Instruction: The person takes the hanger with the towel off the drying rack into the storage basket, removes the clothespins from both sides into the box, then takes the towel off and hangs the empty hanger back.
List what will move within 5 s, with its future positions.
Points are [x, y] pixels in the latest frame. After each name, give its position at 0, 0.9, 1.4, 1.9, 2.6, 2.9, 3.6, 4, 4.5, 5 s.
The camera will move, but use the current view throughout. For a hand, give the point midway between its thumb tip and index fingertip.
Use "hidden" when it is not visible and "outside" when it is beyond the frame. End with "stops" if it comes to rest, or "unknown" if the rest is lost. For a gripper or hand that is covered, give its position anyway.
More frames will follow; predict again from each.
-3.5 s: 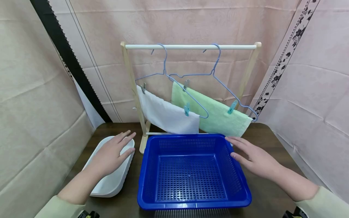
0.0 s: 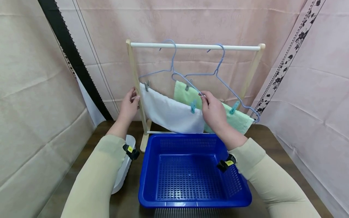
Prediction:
blue wire hanger: [172, 70] [180, 59] [187, 59] [195, 73] [202, 97] [203, 99] [202, 105] [203, 106] [202, 109] [200, 110]
white towel: [171, 114] [178, 110] [182, 114] [188, 128] [195, 149] [196, 150] [198, 155] [199, 156] [199, 157] [198, 158]
gray clothespin: [147, 86] [150, 77] [151, 79] [153, 95] [159, 117] [160, 119] [160, 125] [161, 126] [160, 129] [158, 131]
teal clothespin: [193, 107] [202, 101] [212, 104] [223, 117] [233, 137] [234, 139] [234, 142] [235, 142] [235, 143] [234, 144]
left hand: [136, 90] [136, 90] [135, 90] [136, 93] [136, 94] [136, 94] [126, 96] [131, 107] [140, 125] [151, 132]
right hand: [199, 95] [211, 88] [221, 89] [233, 103] [242, 125] [244, 127] [243, 130] [244, 131] [244, 132] [242, 134]

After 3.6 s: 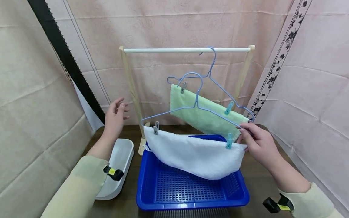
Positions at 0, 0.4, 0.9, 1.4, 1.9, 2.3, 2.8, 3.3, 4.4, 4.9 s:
blue wire hanger: [196, 107] [197, 108] [197, 110] [195, 112] [193, 113] [193, 113] [193, 114] [192, 116] [194, 113] [195, 113]
gray clothespin: [156, 128] [157, 129] [156, 132] [155, 134] [153, 136] [153, 136] [152, 138] [152, 140] [149, 139] [148, 139]
left hand: [123, 100] [128, 111] [137, 128] [147, 134] [151, 135] [153, 135] [152, 139] [152, 141] [146, 139] [144, 138]

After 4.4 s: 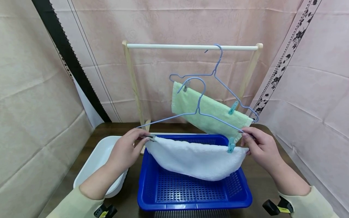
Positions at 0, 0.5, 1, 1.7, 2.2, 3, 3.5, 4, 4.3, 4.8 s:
gray clothespin: [152, 138] [150, 138] [149, 138] [144, 139] [136, 139] [122, 137] [115, 135] [112, 139] [112, 140] [117, 142]
left hand: [148, 138] [146, 137] [143, 136] [137, 136] [130, 137] [119, 135] [116, 135] [115, 140] [113, 141] [117, 145]

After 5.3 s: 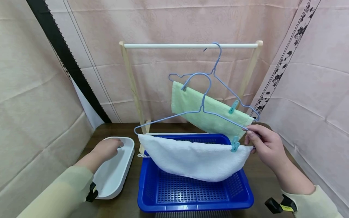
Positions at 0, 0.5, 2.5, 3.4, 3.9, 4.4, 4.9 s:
left hand: [118, 149] [120, 151] [125, 149] [122, 149] [120, 148] [118, 153] [121, 156]

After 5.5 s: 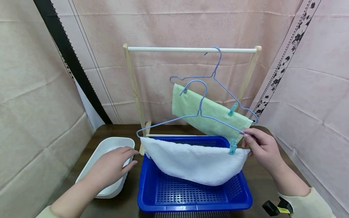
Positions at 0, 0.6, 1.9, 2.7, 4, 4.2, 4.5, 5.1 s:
white towel: [195, 163] [195, 163] [192, 167] [193, 172] [195, 175] [196, 175] [196, 175] [199, 176]
left hand: [136, 159] [153, 154] [200, 149] [224, 147] [232, 150] stops

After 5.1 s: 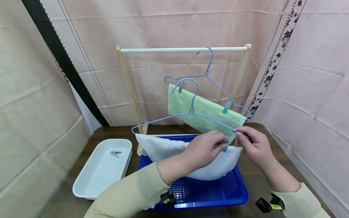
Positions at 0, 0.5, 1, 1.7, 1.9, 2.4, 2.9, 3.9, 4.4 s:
white towel: [195, 173] [195, 172] [195, 172] [195, 170] [195, 171] [194, 168] [192, 165] [189, 160] [188, 159]
teal clothespin: [225, 147] [226, 148] [227, 147] [226, 144] [226, 141] [224, 138] [214, 138] [188, 134] [173, 134]
left hand: [227, 145] [226, 146] [225, 146] [222, 140] [224, 138] [221, 135] [213, 136] [187, 131] [171, 131]

